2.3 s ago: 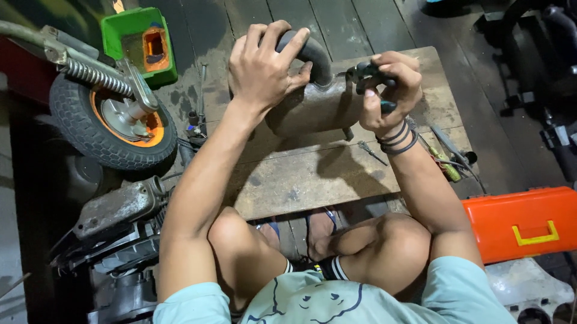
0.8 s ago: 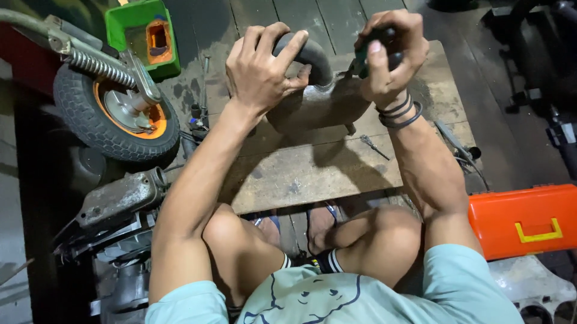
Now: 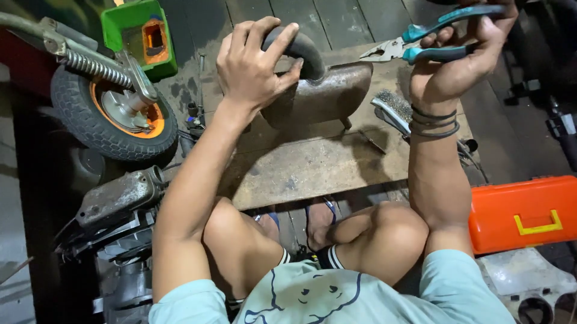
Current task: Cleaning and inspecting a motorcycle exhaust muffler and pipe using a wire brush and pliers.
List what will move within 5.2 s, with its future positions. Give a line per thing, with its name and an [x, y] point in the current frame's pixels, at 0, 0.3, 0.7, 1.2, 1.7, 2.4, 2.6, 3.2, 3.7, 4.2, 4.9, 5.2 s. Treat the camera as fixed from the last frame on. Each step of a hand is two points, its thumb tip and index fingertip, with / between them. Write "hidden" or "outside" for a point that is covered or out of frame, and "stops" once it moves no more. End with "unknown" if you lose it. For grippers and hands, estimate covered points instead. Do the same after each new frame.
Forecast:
teal-handled pliers: [422, 43] [417, 44] [413, 47] [400, 53] [379, 60] [377, 56] [377, 56] [381, 54] [399, 52] [379, 88] hidden hidden
left hand: [297, 54]/[294, 23] [299, 55]/[296, 25] [303, 57]/[296, 25] [319, 66]/[296, 25] [322, 77]/[296, 23] [323, 72]/[297, 21] [323, 71]/[297, 22] [301, 62]/[300, 25] [246, 49]/[254, 36] [254, 69]/[259, 60] [248, 57]/[262, 60] [247, 57]/[259, 67]
right hand: [485, 20]/outside [479, 32]/[497, 0] [471, 38]/[465, 29] [455, 38]/[461, 1] [431, 47]/outside [428, 55]/[442, 12] [428, 57]/[442, 9] [427, 58]/[441, 27] [440, 49]/outside [383, 62]/[376, 40] [372, 74]/[376, 59] [372, 75]/[376, 58]

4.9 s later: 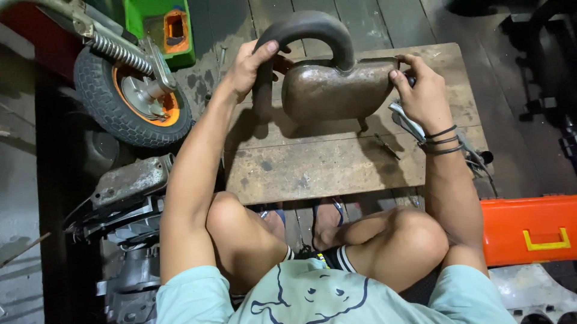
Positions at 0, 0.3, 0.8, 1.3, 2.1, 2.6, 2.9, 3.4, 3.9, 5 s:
rusty exhaust muffler with curved pipe: [334, 88] [334, 87] [336, 85] [336, 85] [338, 85] [335, 84] [338, 82] [343, 66] [341, 67] [321, 91]
left hand: [275, 46]/[286, 51] [274, 46]/[283, 59] [286, 44]/[268, 20] [328, 74]/[325, 60] [338, 91]/[330, 58] [275, 54]/[257, 22] [282, 79]/[274, 67] [286, 62]/[275, 55] [285, 56]/[278, 52] [268, 89]/[258, 84]
right hand: [395, 74]/[401, 59] [395, 74]/[401, 59] [396, 72]/[400, 58] [396, 73]/[401, 57] [397, 73]/[401, 57] [396, 71]/[400, 56] [399, 69]/[403, 55] [383, 97]/[386, 90] [388, 88]/[388, 101] [379, 107]/[385, 106]

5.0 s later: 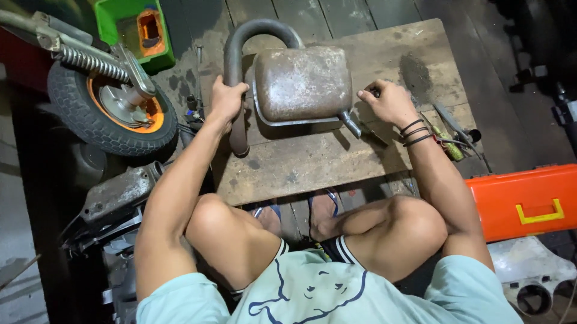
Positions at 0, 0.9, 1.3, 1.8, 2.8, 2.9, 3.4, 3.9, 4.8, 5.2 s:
left hand: [246, 87]/[236, 83] [249, 101]/[236, 92] [255, 105]/[240, 97] [254, 104]/[240, 97] [251, 102]/[238, 91] [252, 103]/[239, 93] [250, 100]/[239, 92] [248, 91]/[235, 85] [238, 80]/[232, 79] [237, 79]/[233, 81]
right hand: [362, 96]/[369, 94] [340, 108]/[347, 65] [328, 121]/[325, 97] [332, 122]/[326, 102] [325, 114]/[333, 71] [321, 127]/[317, 95] [325, 130]/[319, 106] [339, 109]/[343, 85] [329, 105]/[324, 77] [325, 101]/[327, 71]

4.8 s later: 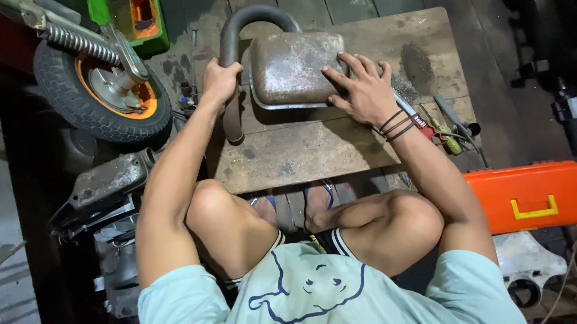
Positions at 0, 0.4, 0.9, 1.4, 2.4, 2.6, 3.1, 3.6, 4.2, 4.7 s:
small thin metal tool: hidden hidden [370, 123] [370, 123] [370, 123] [370, 123] [375, 102] [381, 78] [380, 63] hidden
left hand: [237, 67]/[231, 66] [235, 66]/[232, 68] [234, 63]/[232, 71] [233, 54]/[222, 70] [314, 78]/[314, 58] [314, 78]/[317, 60] [321, 86]/[322, 61] [291, 91]/[282, 53] [238, 67]/[237, 43] [277, 86]/[270, 52]
right hand: [331, 97]/[327, 68] [326, 93]/[330, 61] [330, 83]/[341, 57] [348, 81]/[341, 63] [368, 69]/[372, 67] [384, 92]/[389, 89] [372, 109]/[379, 118] [384, 87]/[389, 81] [385, 70]/[387, 63] [323, 82]/[329, 81]

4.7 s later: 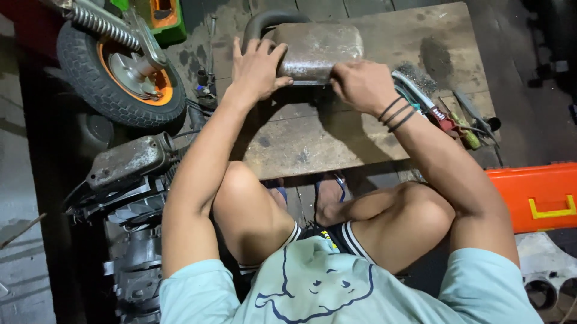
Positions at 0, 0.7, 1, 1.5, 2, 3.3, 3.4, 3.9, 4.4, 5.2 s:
left hand: [289, 80]/[283, 45] [257, 68]/[242, 56] [258, 69]/[241, 55] [257, 69]/[238, 52] [258, 70]/[241, 53] [307, 84]/[300, 45] [310, 92]/[302, 51] [286, 89]/[266, 45] [292, 112]/[282, 81] [248, 64]/[239, 51]
right hand: [335, 76]/[342, 74] [337, 64]/[349, 72] [304, 78]/[319, 76] [307, 77]/[312, 70] [308, 74]/[312, 58] [338, 77]/[359, 72] [340, 73]/[357, 71] [342, 75]/[352, 64] [340, 71]/[347, 62] [337, 64]/[341, 56]

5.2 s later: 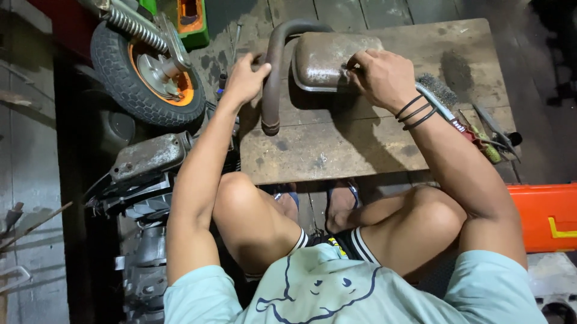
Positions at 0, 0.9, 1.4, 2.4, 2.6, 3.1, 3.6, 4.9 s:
small thin metal tool: [345, 71] hidden hidden [285, 119] hidden hidden hidden hidden
left hand: [266, 68]/[258, 55] [262, 122]/[264, 100] [258, 93]/[253, 94] [265, 90]/[261, 93] [267, 90]/[260, 96] [273, 91]/[261, 93] [277, 97]/[265, 83] [287, 84]/[277, 61]
right hand: [353, 69]/[357, 62] [334, 76]/[342, 69] [313, 120]/[315, 114] [296, 115]/[299, 110] [321, 105]/[321, 101] [312, 98]/[317, 93] [310, 73]/[317, 67] [346, 79]/[359, 85]

